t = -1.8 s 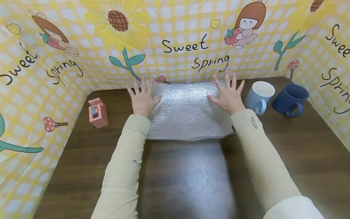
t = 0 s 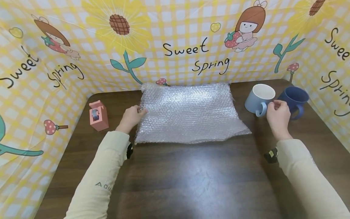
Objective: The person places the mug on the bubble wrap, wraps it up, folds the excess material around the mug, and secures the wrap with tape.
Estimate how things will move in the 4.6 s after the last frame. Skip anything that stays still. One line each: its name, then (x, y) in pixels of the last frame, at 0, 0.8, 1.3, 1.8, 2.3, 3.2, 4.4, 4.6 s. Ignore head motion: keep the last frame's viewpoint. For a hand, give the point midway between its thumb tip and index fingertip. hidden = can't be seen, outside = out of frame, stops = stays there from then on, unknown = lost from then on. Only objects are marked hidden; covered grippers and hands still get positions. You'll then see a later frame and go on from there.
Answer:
light blue mug: (259, 100) (259, 100) (257, 97) (240, 89) (206, 95) (193, 103) stops
right hand: (266, 102) (249, 110) (242, 107) (223, 100) (192, 107) (176, 115) (238, 122) (237, 126)

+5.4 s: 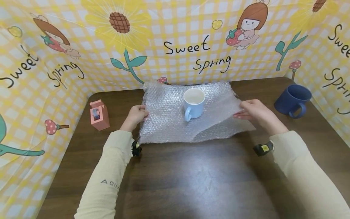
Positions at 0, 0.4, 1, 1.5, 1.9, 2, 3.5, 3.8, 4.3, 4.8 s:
bubble wrap sheet: (190, 114) (185, 114) (181, 114) (181, 113) (183, 112) (184, 112) (193, 111) stops
left hand: (142, 109) (142, 109) (142, 110) (143, 105) (147, 98) (148, 96) (183, 100) (186, 94) (184, 92) (181, 95)
right hand: (230, 107) (217, 93) (198, 89) (194, 101) (194, 104) (194, 104) (197, 108) stops

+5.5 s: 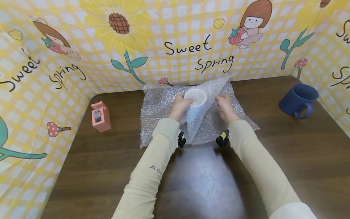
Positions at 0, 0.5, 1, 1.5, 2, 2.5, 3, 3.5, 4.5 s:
bubble wrap sheet: (197, 109) (197, 108) (197, 109) (196, 109) (196, 111) (195, 111) (193, 114) (190, 116) (193, 108)
left hand: (183, 99) (181, 97) (181, 98) (181, 98) (181, 98) (181, 98) (169, 112) (166, 126) (182, 98)
right hand: (210, 97) (208, 92) (203, 91) (200, 88) (197, 90) (196, 91) unknown

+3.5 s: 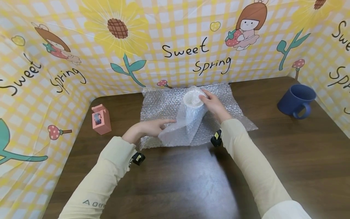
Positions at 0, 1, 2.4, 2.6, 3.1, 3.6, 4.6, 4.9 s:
bubble wrap sheet: (189, 117) (192, 110) stops
left hand: (165, 127) (180, 100) (185, 97) (183, 95) (131, 89) (89, 112) (94, 123) (92, 123)

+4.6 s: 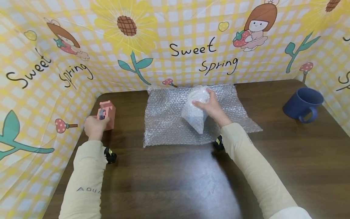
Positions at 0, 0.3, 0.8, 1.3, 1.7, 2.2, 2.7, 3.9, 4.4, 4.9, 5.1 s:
left hand: (100, 119) (98, 119) (97, 119) (97, 120) (101, 115) (102, 113) (102, 113) (97, 116) (98, 114) (102, 123) (109, 122)

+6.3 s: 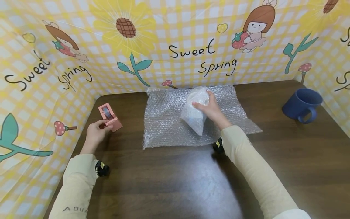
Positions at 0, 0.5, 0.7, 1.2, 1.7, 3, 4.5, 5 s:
left hand: (106, 124) (108, 120) (107, 120) (102, 121) (100, 119) (101, 115) (96, 116) (92, 119)

